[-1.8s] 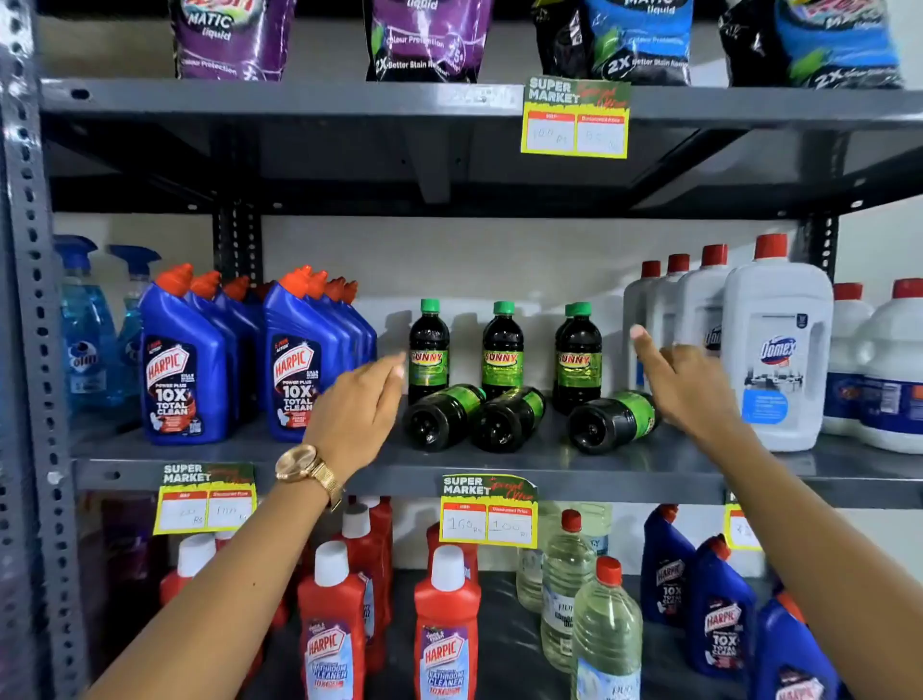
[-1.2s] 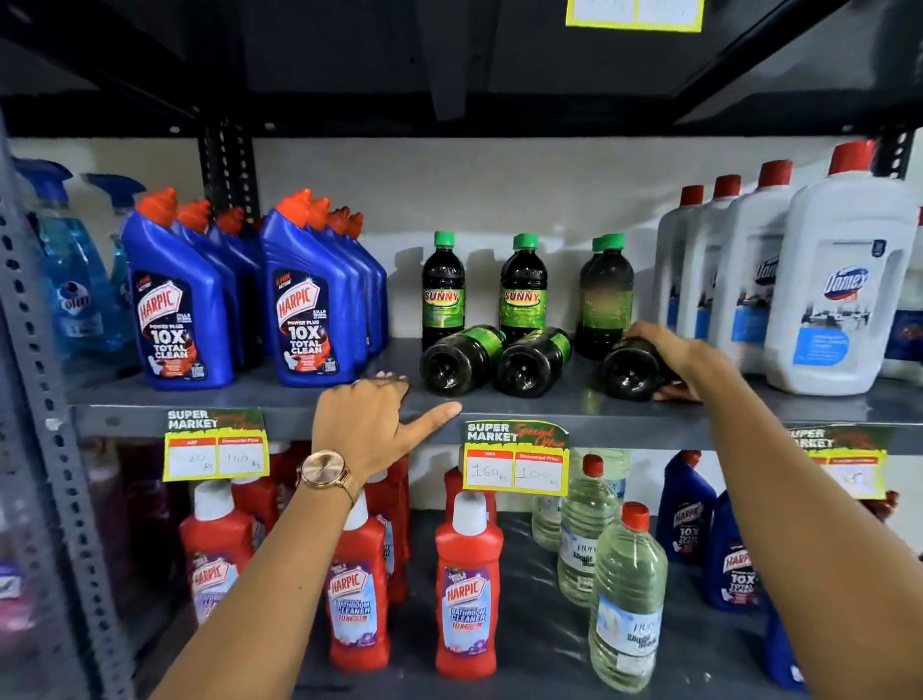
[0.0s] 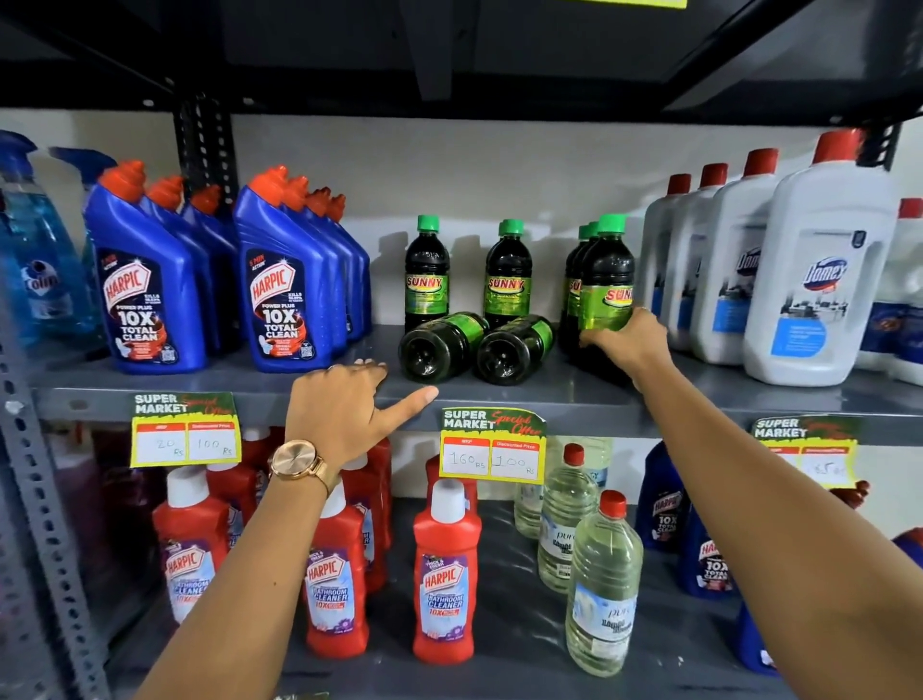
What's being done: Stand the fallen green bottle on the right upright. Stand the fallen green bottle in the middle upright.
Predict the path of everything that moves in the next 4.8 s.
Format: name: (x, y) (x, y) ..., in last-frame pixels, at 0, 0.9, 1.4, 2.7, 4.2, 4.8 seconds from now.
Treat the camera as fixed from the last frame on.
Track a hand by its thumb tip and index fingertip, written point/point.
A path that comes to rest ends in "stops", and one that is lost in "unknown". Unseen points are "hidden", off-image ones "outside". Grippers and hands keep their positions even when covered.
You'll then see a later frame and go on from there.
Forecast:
dark green Sunny bottle: (515, 348) (515, 348) (515, 348) (543, 291) (526, 294) (519, 289)
left hand: (431, 390)/(377, 396) (433, 389)/(386, 370) (433, 386)/(385, 385) (428, 390)/(385, 380) (428, 390)/(384, 381) (430, 389)/(367, 406)
right hand: (574, 336)/(605, 325) (579, 339)/(614, 328) (506, 286)/(539, 341) (502, 339)/(549, 319) (503, 355)/(546, 320) (405, 292)/(457, 336)

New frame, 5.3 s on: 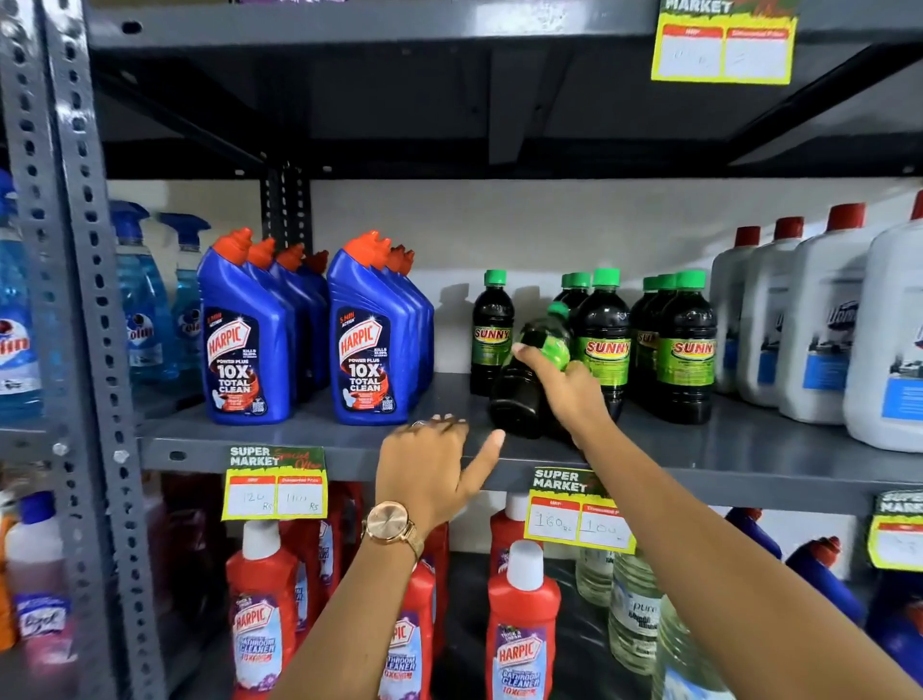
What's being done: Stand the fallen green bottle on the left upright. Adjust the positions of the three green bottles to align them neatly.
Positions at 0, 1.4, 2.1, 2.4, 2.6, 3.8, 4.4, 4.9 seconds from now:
dark green Sunny bottle: (532, 371) (512, 341) (499, 343) stops
left hand: (497, 431)/(460, 445) (465, 431)/(456, 454) (466, 434)/(455, 463) (466, 433)/(455, 464) (466, 433)/(455, 464) (512, 415)/(467, 368) (509, 410)/(471, 374) (510, 410)/(470, 380)
right hand: (517, 345)/(534, 373) (472, 399)/(523, 371) (478, 399)/(509, 365) (481, 397)/(511, 366) (482, 396)/(512, 365) (573, 407)/(612, 387) stops

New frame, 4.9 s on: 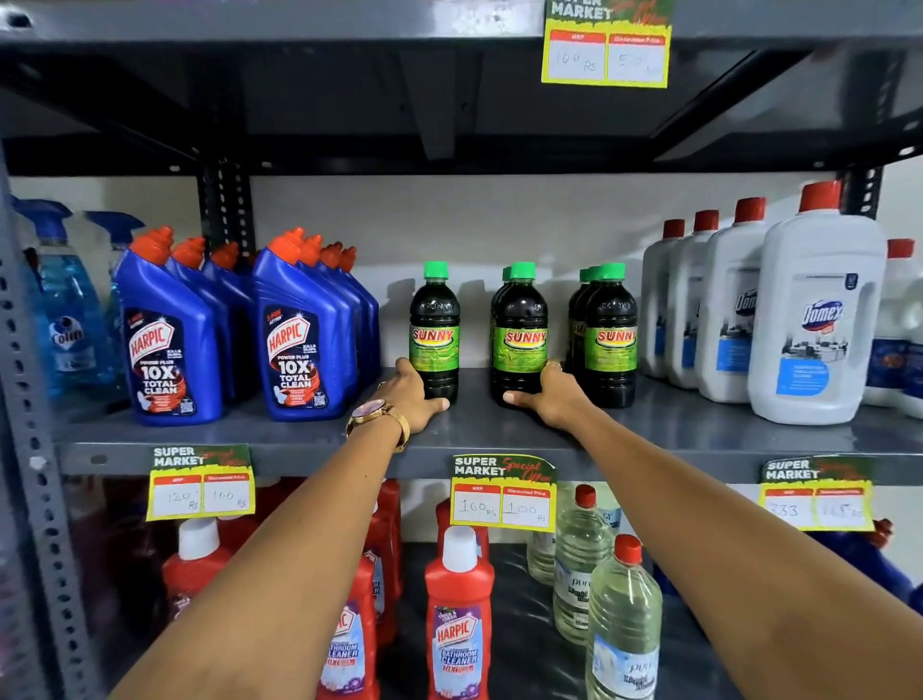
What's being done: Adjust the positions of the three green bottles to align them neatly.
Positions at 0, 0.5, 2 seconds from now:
left hand: (446, 401)/(408, 373) (444, 400)/(411, 374) (577, 427)/(582, 417)
right hand: (504, 395)/(541, 377) (500, 396)/(542, 375) (590, 385)/(617, 376)

